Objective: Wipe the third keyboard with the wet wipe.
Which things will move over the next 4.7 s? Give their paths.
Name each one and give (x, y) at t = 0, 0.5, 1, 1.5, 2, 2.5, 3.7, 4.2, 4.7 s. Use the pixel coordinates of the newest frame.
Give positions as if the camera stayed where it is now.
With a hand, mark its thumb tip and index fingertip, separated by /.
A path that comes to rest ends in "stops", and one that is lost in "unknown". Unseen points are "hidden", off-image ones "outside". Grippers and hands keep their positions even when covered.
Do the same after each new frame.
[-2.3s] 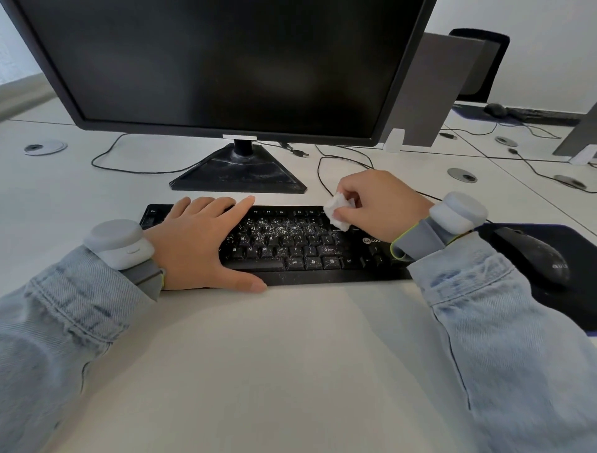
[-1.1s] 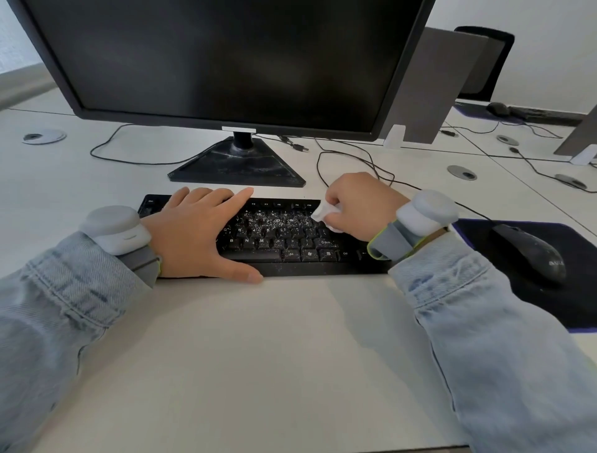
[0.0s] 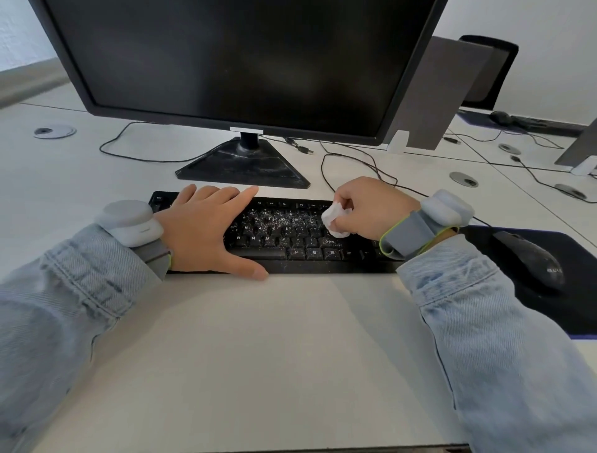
right hand: (334, 219)/(341, 216) (332, 222)/(327, 214) (334, 227)/(332, 227) (339, 212)/(334, 217) (336, 225)/(333, 225) (340, 214)/(333, 227) (340, 210)/(335, 223) (344, 199)/(339, 209) (337, 211)/(332, 219)

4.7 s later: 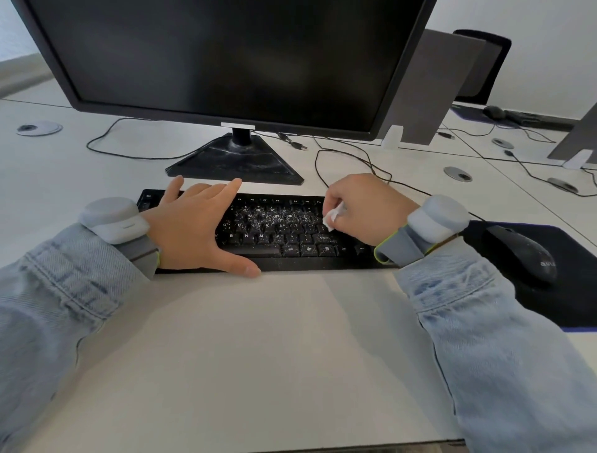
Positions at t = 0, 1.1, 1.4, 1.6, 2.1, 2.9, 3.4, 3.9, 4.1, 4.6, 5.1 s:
crumpled white wet wipe: (332, 217) (332, 211) (332, 207) (333, 210) (334, 197) (316, 194) (299, 196) (326, 198) (304, 212) (295, 218) (291, 219)
right hand: (331, 207)/(326, 216) (328, 208)/(329, 212) (327, 209)/(335, 210) (328, 211)/(334, 209) (328, 197)/(327, 197) (314, 189)/(312, 193) (294, 190)/(295, 194) (321, 191)/(321, 193) (291, 209)/(296, 213) (289, 204)/(288, 210) (284, 202)/(290, 210)

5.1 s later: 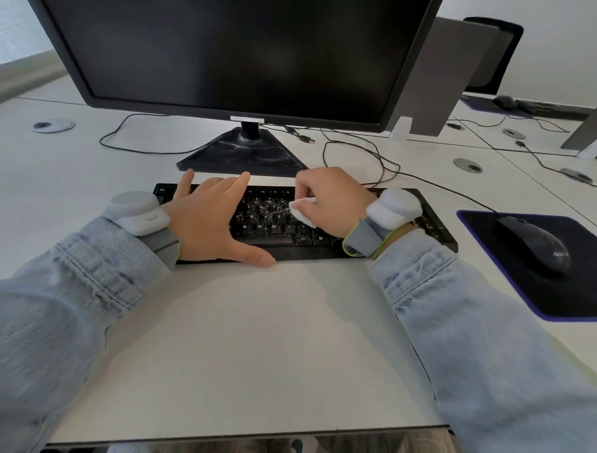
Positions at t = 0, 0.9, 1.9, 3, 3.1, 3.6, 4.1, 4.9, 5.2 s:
crumpled white wet wipe: (301, 211) (336, 216) (353, 239) (334, 231) (296, 229) (293, 225) (301, 212) (315, 221) (335, 204)
right hand: (295, 194)/(301, 202) (329, 203)/(334, 207) (358, 221)/(365, 226) (343, 215)/(344, 223) (304, 211)/(306, 218) (299, 210)/(301, 215) (311, 192)/(310, 198) (324, 207)/(321, 212) (341, 189)/(340, 196)

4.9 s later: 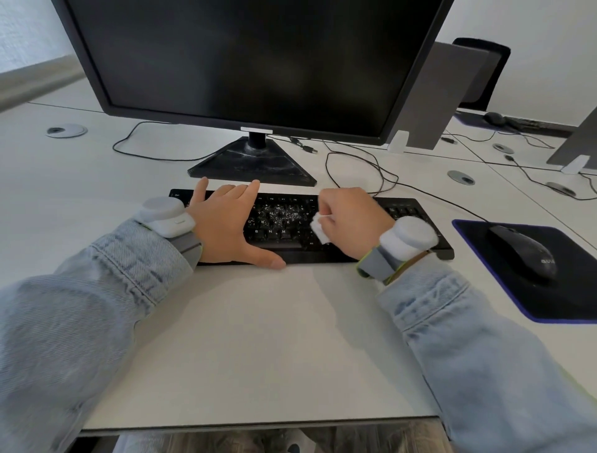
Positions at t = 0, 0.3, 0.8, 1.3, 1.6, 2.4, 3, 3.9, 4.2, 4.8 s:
crumpled white wet wipe: (321, 227) (339, 212) (339, 219) (313, 209) (301, 206) (294, 209) (305, 195) (303, 216) (294, 210) (296, 217)
right hand: (330, 214)/(327, 219) (346, 198)/(345, 204) (347, 203)/(347, 208) (316, 194)/(318, 198) (301, 192)/(302, 198) (293, 195)/(294, 200) (305, 178)/(300, 182) (298, 202)/(298, 206) (298, 195)/(302, 206) (301, 200)/(301, 204)

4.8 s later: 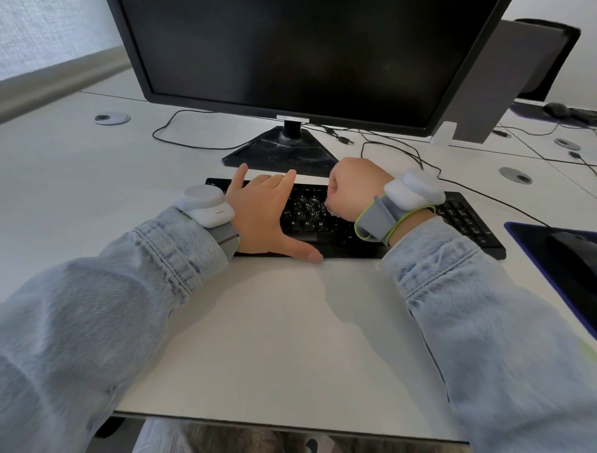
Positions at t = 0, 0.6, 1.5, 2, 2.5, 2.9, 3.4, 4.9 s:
crumpled white wet wipe: (330, 211) (335, 189) (314, 194) (328, 194) (331, 195) (250, 191) (314, 200) (332, 208)
left hand: (323, 258)/(294, 168) (296, 252)/(272, 166) (292, 254)/(268, 167) (294, 251)/(271, 165) (256, 256)/(241, 163) (256, 257)/(242, 169) (259, 257)/(244, 166) (285, 258)/(263, 167)
right hand: (336, 193)/(336, 198) (335, 181)/(331, 183) (309, 189)/(310, 195) (331, 186)/(329, 194) (333, 185)/(333, 193) (248, 184)/(252, 188) (315, 190)/(316, 196) (327, 194)/(333, 204)

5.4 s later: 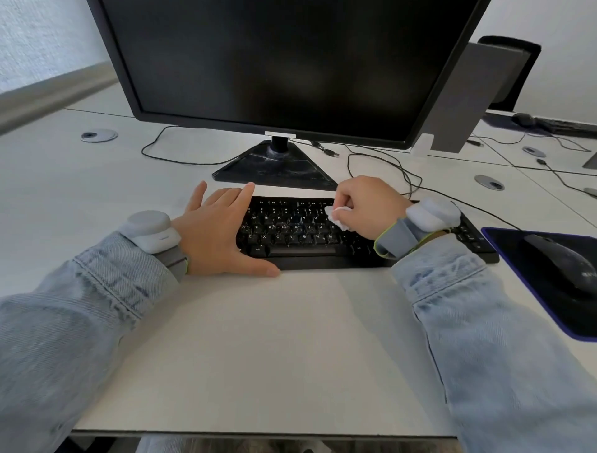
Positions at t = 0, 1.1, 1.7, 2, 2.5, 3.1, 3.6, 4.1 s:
crumpled white wet wipe: (336, 217) (328, 220) (343, 203) (364, 223) (348, 223) (353, 233) (326, 227) (267, 246)
right hand: (337, 210)/(339, 217) (327, 211)/(329, 217) (343, 196)/(337, 199) (359, 214)/(360, 216) (348, 211)/(344, 214) (357, 219)/(356, 219) (320, 222)/(329, 224) (270, 239)/(270, 241)

